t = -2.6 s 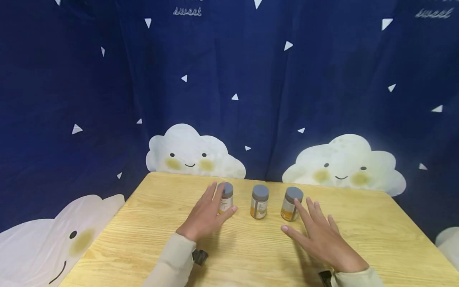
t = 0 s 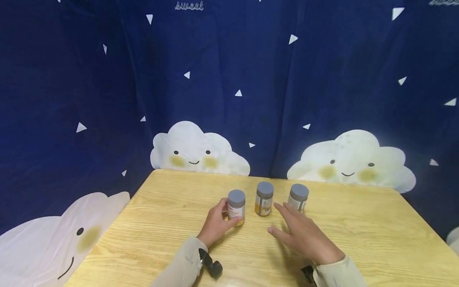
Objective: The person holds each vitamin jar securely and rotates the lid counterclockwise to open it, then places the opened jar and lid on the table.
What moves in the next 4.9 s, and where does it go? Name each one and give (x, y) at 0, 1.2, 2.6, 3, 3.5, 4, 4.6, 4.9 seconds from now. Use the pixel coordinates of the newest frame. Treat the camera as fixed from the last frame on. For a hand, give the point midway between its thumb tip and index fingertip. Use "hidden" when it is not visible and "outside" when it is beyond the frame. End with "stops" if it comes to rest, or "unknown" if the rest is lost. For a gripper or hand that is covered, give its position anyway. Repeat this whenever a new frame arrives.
vitamin jar with white and yellow label: (237, 210) (261, 240) (263, 247) stops
gray jar lid with orange inside: (237, 198) (268, 228) (272, 235) stops
left hand: (240, 208) (268, 239) (271, 246) stops
right hand: (273, 214) (267, 227) (270, 239) stops

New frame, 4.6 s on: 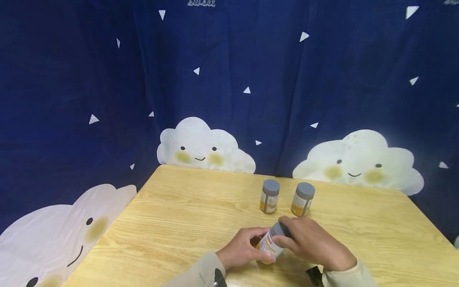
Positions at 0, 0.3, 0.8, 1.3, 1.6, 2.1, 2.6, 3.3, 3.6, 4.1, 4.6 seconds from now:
right hand: (278, 235) (277, 236) (274, 230) (279, 230) (277, 229) (279, 231) (279, 226) (279, 231) (279, 234) (280, 227) (281, 231)

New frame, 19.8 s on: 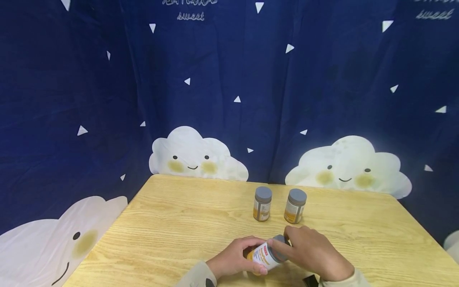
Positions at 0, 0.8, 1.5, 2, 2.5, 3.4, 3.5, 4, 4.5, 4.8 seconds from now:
vitamin jar with white and yellow label: (265, 255) (266, 255) (266, 253) (252, 231) (230, 207) (219, 201) stops
gray jar lid with orange inside: (280, 246) (283, 245) (289, 242) (296, 238) (298, 243) (299, 247) stops
left hand: (270, 254) (270, 254) (269, 253) (255, 230) (234, 206) (224, 199) (223, 199) (221, 200) (221, 201) (220, 197)
right hand: (280, 245) (277, 248) (286, 245) (293, 241) (298, 245) (299, 250) stops

